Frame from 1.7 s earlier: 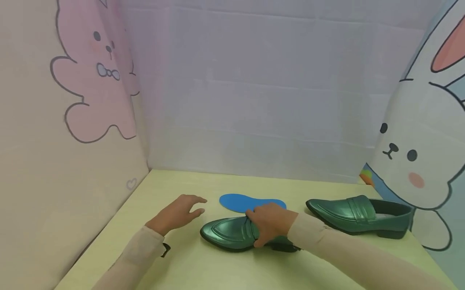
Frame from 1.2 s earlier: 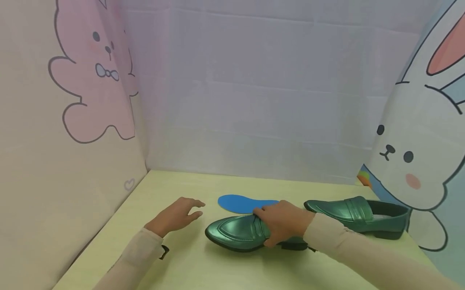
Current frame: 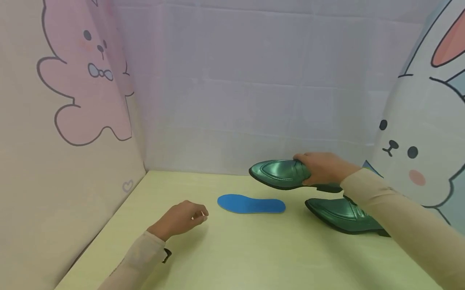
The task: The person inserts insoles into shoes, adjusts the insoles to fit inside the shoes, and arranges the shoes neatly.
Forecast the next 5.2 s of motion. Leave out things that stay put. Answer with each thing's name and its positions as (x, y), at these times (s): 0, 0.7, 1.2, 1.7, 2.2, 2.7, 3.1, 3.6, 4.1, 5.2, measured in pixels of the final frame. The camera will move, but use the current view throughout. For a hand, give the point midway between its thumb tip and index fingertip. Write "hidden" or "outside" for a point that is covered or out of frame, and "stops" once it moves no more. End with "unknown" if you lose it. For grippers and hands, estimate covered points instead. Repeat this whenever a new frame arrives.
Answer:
metallic green loafer: (296, 175) (324, 169) (334, 180) (333, 184) (335, 185) (337, 186) (338, 186) (339, 186) stops
left hand: (206, 218) (209, 217) (211, 216) (209, 218) (210, 217) (210, 218) (210, 219) (210, 219) (208, 218) (230, 215)
right hand: (298, 172) (323, 167) (334, 179) (333, 183) (335, 185) (338, 186) (340, 186) (341, 185) (346, 180) (356, 211)

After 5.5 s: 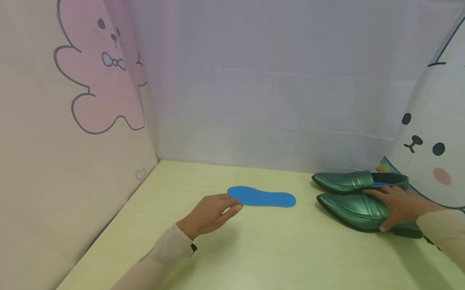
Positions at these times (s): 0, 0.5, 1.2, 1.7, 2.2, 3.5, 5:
metallic green loafer: (371, 213) (372, 212) (359, 209) (323, 209) (289, 213) (260, 221) (260, 223)
left hand: (240, 210) (238, 214) (236, 209) (229, 205) (229, 204) (252, 211) (258, 206)
right hand: (371, 211) (371, 211) (357, 207) (320, 205) (288, 209) (258, 213) (289, 213)

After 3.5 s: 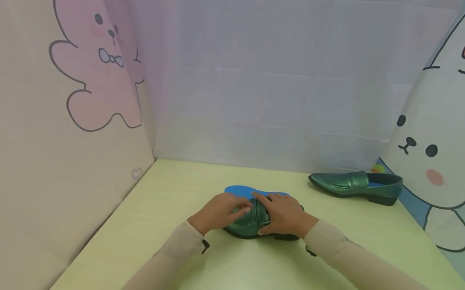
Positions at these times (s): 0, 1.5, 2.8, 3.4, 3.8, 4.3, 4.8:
left hand: (250, 210) (255, 206) (259, 199) (256, 205) (253, 205) stops
right hand: (256, 213) (287, 213) stops

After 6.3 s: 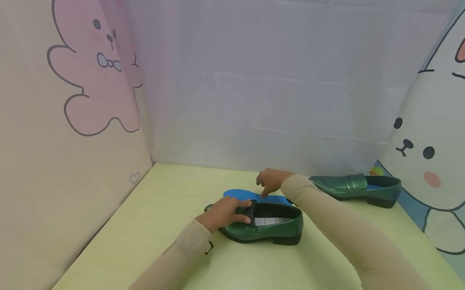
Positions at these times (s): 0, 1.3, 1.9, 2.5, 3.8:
blue insole: (256, 197) (259, 197) (259, 196) (259, 195) (281, 188)
right hand: (258, 192) (268, 198) (266, 198) (263, 197) (295, 187)

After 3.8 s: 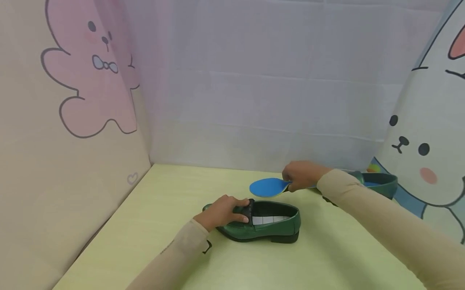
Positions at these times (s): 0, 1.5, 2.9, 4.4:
blue insole: (276, 187) (266, 210) (257, 214) hidden
right hand: (292, 186) (282, 204) (265, 215) (255, 219)

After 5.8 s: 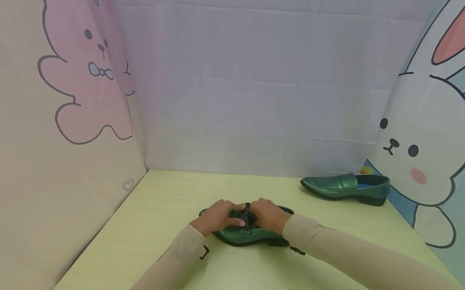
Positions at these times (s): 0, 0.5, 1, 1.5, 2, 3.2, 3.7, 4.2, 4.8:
right hand: (251, 222) (259, 223) (273, 216) (277, 221) (274, 220) (273, 221) (273, 223) (260, 222) (258, 226)

